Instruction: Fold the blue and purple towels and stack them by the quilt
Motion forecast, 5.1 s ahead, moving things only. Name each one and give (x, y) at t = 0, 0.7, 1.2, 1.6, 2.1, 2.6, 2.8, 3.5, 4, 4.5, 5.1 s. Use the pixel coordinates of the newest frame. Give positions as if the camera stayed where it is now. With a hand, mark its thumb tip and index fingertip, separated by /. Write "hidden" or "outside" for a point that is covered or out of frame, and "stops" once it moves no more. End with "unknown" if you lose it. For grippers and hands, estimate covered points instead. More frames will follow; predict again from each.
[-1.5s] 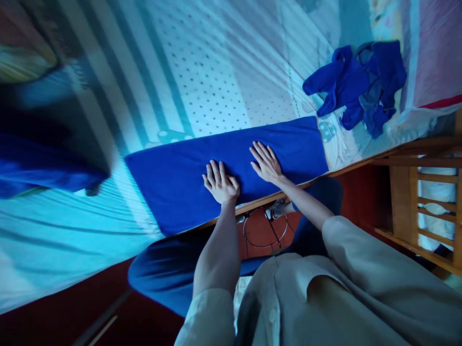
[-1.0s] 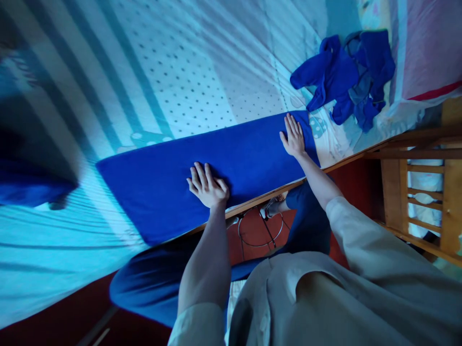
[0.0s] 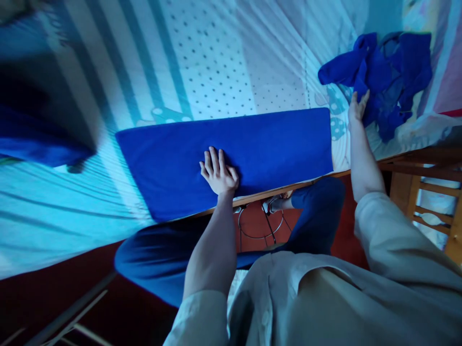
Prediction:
blue towel: (231, 161) (231, 161) (231, 161) (248, 158) (263, 169) (279, 221) (299, 226) (350, 267) (331, 345) (286, 289) (257, 146)
left hand: (231, 166)/(220, 148) (232, 164)/(218, 146) (255, 141)/(252, 127) (253, 119)/(251, 114) (258, 110)/(259, 107) (231, 124)/(235, 102) (198, 146)/(204, 110) unknown
right hand: (355, 94)/(363, 87) (257, 191)/(257, 193) (259, 189)/(260, 194) (261, 187)/(261, 190) (273, 192)/(273, 196) (326, 213)/(317, 209) (353, 208)/(341, 195) outside outside (387, 222)/(383, 197) (335, 152)/(327, 151)

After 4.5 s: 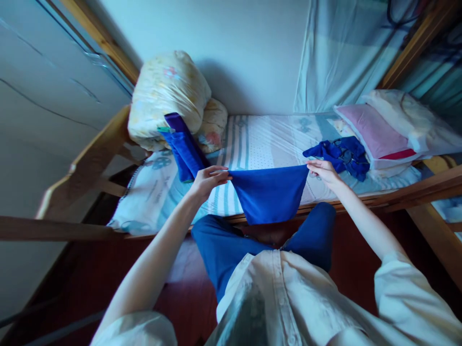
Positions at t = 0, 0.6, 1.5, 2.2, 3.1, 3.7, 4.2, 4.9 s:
blue towel: (269, 193) (266, 157) (270, 186) (269, 186) (268, 189) (267, 189) (267, 187) (265, 181)
left hand: (231, 172)/(226, 169) (233, 167)/(233, 165) (251, 209)/(249, 208) (250, 188)/(250, 189) (246, 169)/(247, 170) (248, 170)/(247, 168) (247, 164)/(247, 164) (256, 175)/(251, 168)
right hand: (303, 165)/(306, 163) (296, 162)/(294, 164) (295, 203)/(291, 203) (288, 185)/(287, 185) (283, 169)/(282, 167) (283, 166)/(283, 164) (280, 161)/(282, 161) (272, 169)/(274, 162)

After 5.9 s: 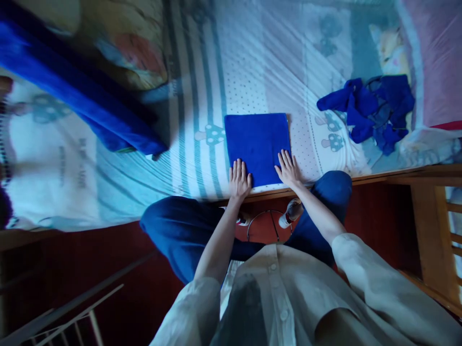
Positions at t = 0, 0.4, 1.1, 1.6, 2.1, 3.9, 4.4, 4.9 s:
blue towel: (258, 149) (261, 151) (262, 150) (263, 156) (261, 152) (262, 161) stops
left hand: (250, 174)/(243, 161) (235, 185)/(231, 174) (237, 188)/(237, 180) (236, 194)/(237, 189) (235, 179)/(233, 178) (234, 182)/(235, 186) unknown
right hand: (276, 166)/(278, 152) (292, 176)/(292, 166) (294, 179)/(290, 173) (294, 184)/(290, 179) (291, 173)/(290, 171) stops

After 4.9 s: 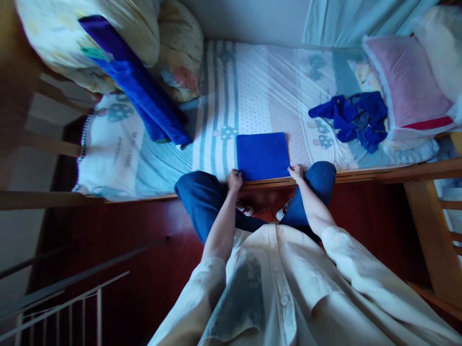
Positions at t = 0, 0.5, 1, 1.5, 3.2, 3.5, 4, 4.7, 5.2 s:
left hand: (240, 171)/(240, 170) (250, 182)/(248, 169) (246, 176)/(247, 169) (244, 179)/(247, 172) (236, 170)/(238, 174) (237, 170)/(238, 173) (238, 171)/(235, 164) (242, 176)/(246, 166) (239, 182)/(245, 172)
right hand: (288, 167)/(289, 167) (281, 176)/(280, 166) (284, 174)/(280, 166) (287, 175)/(281, 169) (285, 164)/(287, 170) (285, 164)/(287, 169) (288, 168)/(288, 162) (289, 172)/(281, 164) (291, 176)/(282, 171)

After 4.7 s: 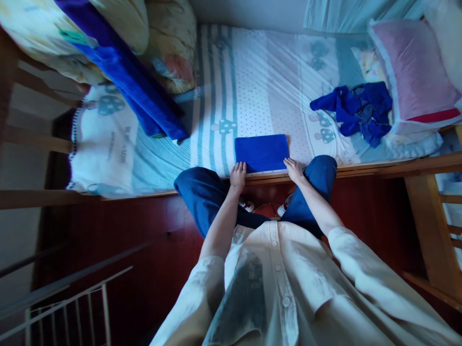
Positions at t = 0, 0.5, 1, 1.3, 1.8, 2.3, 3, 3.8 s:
left hand: (242, 172)/(245, 161) (240, 178)/(245, 168) (237, 175)/(240, 166) (238, 167)/(236, 163) (235, 167)/(234, 168) unknown
right hand: (289, 168)/(281, 159) (292, 172)/(283, 167) (288, 166)/(284, 161) (286, 160)/(286, 160) (286, 160)/(287, 164) (285, 160)/(287, 163) (285, 162)/(282, 156) (285, 165)/(278, 162)

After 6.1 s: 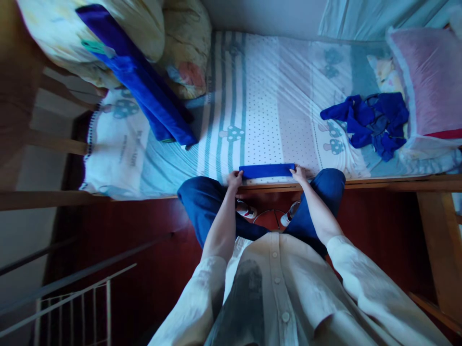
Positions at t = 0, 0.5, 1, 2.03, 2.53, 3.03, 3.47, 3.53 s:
blue towel: (267, 171) (268, 170) (271, 169) (255, 161) (178, 137) (132, 116) (128, 111) (131, 112)

